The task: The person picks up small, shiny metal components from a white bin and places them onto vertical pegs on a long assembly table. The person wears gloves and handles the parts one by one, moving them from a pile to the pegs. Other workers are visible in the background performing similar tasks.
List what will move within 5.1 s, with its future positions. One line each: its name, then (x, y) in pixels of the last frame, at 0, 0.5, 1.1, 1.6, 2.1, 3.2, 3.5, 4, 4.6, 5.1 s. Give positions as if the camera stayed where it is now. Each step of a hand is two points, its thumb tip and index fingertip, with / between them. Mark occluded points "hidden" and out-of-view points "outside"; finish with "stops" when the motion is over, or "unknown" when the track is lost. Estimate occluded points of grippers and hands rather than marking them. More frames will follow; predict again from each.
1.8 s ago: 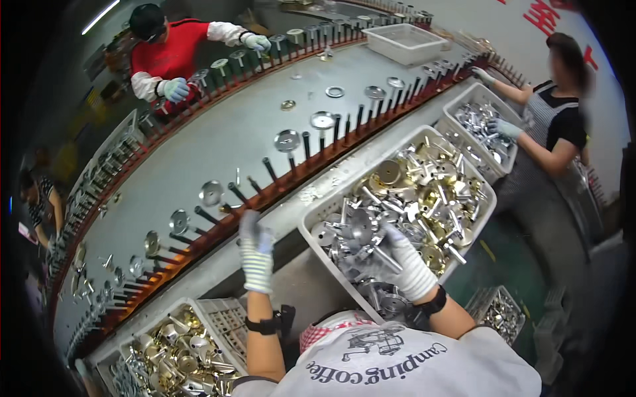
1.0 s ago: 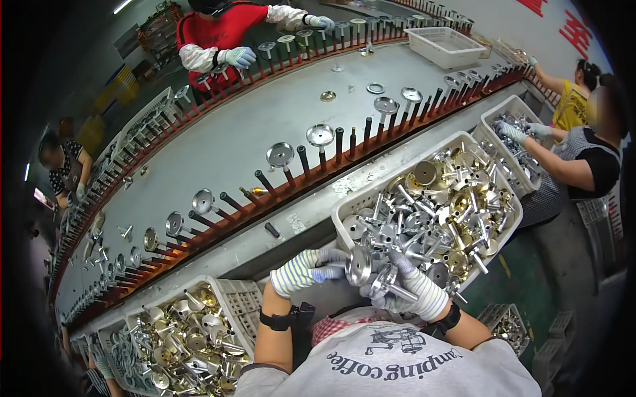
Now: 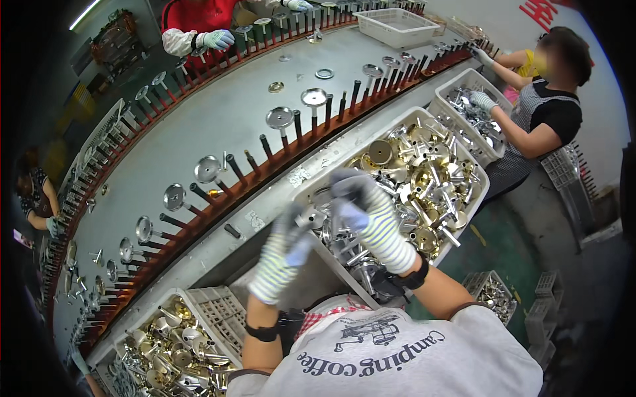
silver stemmed disc: (318, 206) (181, 206) (117, 245) (117, 245) (117, 245) (117, 245) (117, 245) hidden hidden hidden
silver stemmed disc: hidden hidden (322, 218) (271, 179) (208, 156) (202, 155) stops
silver stemmed disc: hidden hidden hidden hidden hidden (463, 112) (481, 95) (421, 103) (319, 89) (195, 38)
silver stemmed disc: hidden hidden hidden hidden hidden (541, 82) (510, 104) (531, 71) (541, 50) (435, 106)
left hand: (303, 238)/(294, 214) (212, 185)/(208, 177) (204, 207)/(189, 202) (289, 190)/(288, 178) (225, 152)/(219, 152) (368, 213)/(364, 165) (380, 186)/(375, 165) (355, 157)/(347, 136) (301, 120)/(289, 118) (405, 141)/(404, 139)
right hand: (338, 207)/(338, 192) (325, 222)/(319, 201) (339, 203)/(332, 195) (330, 201)/(327, 176) (326, 229)/(320, 224) (409, 178)/(396, 180) (407, 176)/(398, 177) (433, 155)/(423, 153) (450, 139)/(436, 134) (417, 153)/(409, 140)

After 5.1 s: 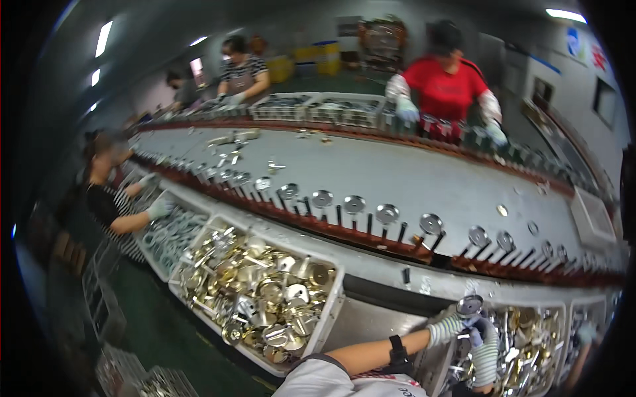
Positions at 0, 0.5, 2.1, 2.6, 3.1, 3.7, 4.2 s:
silver stemmed disc: (470, 306) (467, 294) (417, 185) (433, 157) stops
silver stemmed disc: hidden hidden (505, 292) (535, 268) (573, 264) (540, 180) (554, 174)
left hand: (476, 318)/(480, 316) (491, 293)/(493, 289) (418, 209)/(408, 215) (455, 288)/(457, 264) (478, 303)/(474, 309) (466, 219)/(463, 211) (450, 217)/(438, 208)
right hand: (471, 333)/(478, 319) (477, 324)/(486, 302) (530, 312)/(506, 299) (521, 300)/(507, 289) (514, 310)/(512, 294) (564, 307)/(552, 298) (577, 300)/(565, 294)

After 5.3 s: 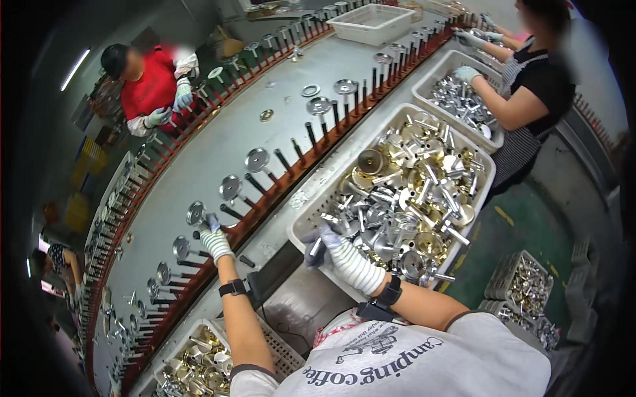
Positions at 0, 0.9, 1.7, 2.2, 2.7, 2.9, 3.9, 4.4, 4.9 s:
silver stemmed disc: (196, 212) (93, 258) (93, 258) (93, 258) hidden hidden hidden hidden hidden
silver stemmed disc: (316, 248) (370, 100) (215, 134) (191, 135) stops
silver stemmed disc: hidden hidden (556, 110) (442, 97) (324, 133) (279, 115) (52, 215) stops
silver stemmed disc: hidden hidden hidden (528, 27) (486, 20) (491, 51) (387, 138) (383, 139) (231, 106)
left hand: (210, 215)/(208, 214) (271, 212)/(278, 196) (222, 185)/(213, 181) (248, 207)/(230, 201) (339, 157)/(331, 159) (288, 135)/(283, 142) (389, 190)/(384, 179) (385, 193)/(376, 181) (280, 165)/(284, 163)
right hand: (328, 226)/(307, 240) (492, 204)/(487, 152) (496, 203)/(477, 189) (435, 117)/(402, 118) (436, 118)/(405, 125) (437, 124)/(408, 128) (444, 189)/(426, 160) (466, 203)/(444, 172) (473, 165)/(460, 147)

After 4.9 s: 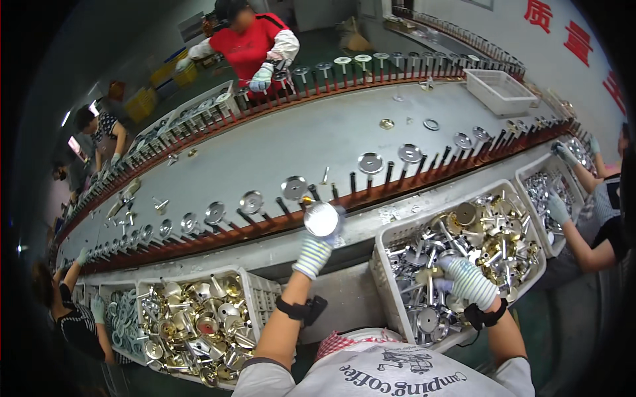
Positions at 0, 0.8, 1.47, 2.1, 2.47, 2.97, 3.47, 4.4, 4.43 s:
silver stemmed disc: (321, 218) (313, 179) (313, 179) (313, 179) (313, 179) hidden hidden hidden hidden
gold stemmed disc: (429, 276) (473, 212) (389, 155) (521, 114) stops
silver stemmed disc: hidden hidden (511, 199) (491, 193) (499, 155) (454, 129) (509, 112) stops
silver stemmed disc: hidden hidden hidden hidden hidden (561, 167) (564, 171) (505, 109) (504, 111)
left hand: (335, 223)/(339, 220) (402, 243)/(398, 237) (368, 166)/(361, 161) (457, 219)/(455, 218) (473, 175)/(465, 165) (439, 147)/(429, 148) (509, 206)/(506, 194) (494, 127)/(487, 127) (492, 129)/(484, 130)
right hand: (435, 284)/(438, 269) (417, 243)/(424, 230) (473, 214)/(467, 212) (487, 212)/(489, 197) (485, 219)/(487, 204) (526, 190)/(517, 184) (537, 184)/(526, 181) (573, 162)/(564, 162) (574, 161)/(564, 161)

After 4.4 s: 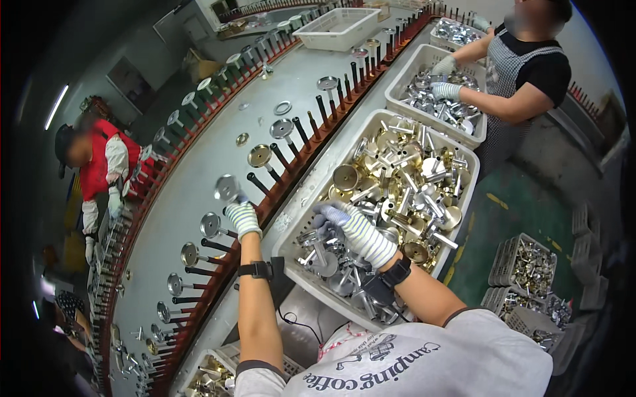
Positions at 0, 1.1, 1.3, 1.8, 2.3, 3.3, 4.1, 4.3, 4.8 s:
silver stemmed disc: (227, 188) (210, 170) (210, 170) (210, 170) (210, 170) (210, 170) hidden hidden hidden
silver stemmed disc: (324, 220) (356, 138) (365, 117) (337, 61) (330, 22) stops
silver stemmed disc: hidden hidden hidden (418, 95) (439, 64) (349, 13) stops
gold stemmed disc: hidden hidden hidden hidden hidden (453, 14) (457, 13) (457, 9) (469, 2)
gold stemmed disc: hidden hidden hidden hidden hidden (442, 76) (466, 60) (472, 52) (463, 36)
left hand: (241, 196)/(238, 200) (329, 206)/(330, 201) (337, 190)/(337, 187) (311, 133)/(296, 128) (302, 127)/(284, 128) (321, 69)/(317, 67) (432, 69)/(426, 71) (428, 67)/(414, 64) (445, 43)/(441, 35)
right hand: (327, 209)/(316, 211) (372, 124)/(374, 104) (374, 129)/(377, 110) (408, 143)/(401, 134) (429, 112)/(420, 106) (439, 61)/(426, 65) (447, 39)/(438, 50) (452, 32)/(446, 43) (449, 36)/(441, 43)

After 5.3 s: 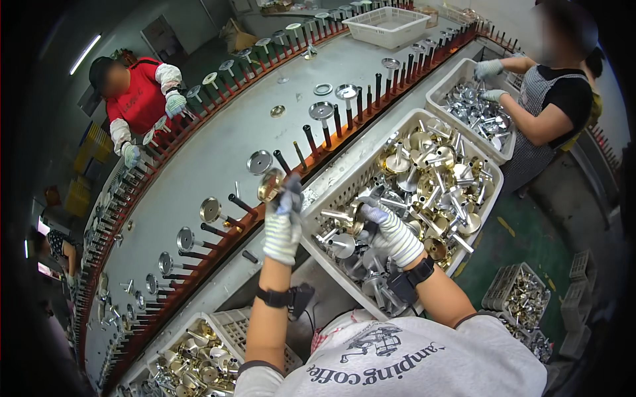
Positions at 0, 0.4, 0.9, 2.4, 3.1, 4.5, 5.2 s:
gold stemmed disc: (271, 186) (280, 133) (300, 121) (300, 121) (300, 121) (300, 121) hidden
gold stemmed disc: (356, 216) (390, 184) (396, 166) (388, 106) (321, 107) (349, 80) (349, 80)
pale gold stemmed disc: hidden hidden hidden hidden (434, 117) (396, 60) (335, 86)
bunch of silver stemmed discs: hidden hidden hidden hidden hidden (481, 97) (486, 67)
left hand: (288, 193)/(281, 179) (289, 144)/(280, 143) (354, 190)/(343, 162) (396, 117)/(396, 117) (332, 111)/(322, 122) (409, 64)/(394, 56) (350, 87)/(340, 93)
right hand: (367, 207)/(355, 204) (386, 180)/(370, 187) (398, 166)/(382, 172) (427, 138)/(420, 125) (447, 115)/(441, 113) (474, 88)/(466, 89) (491, 61)/(478, 61)

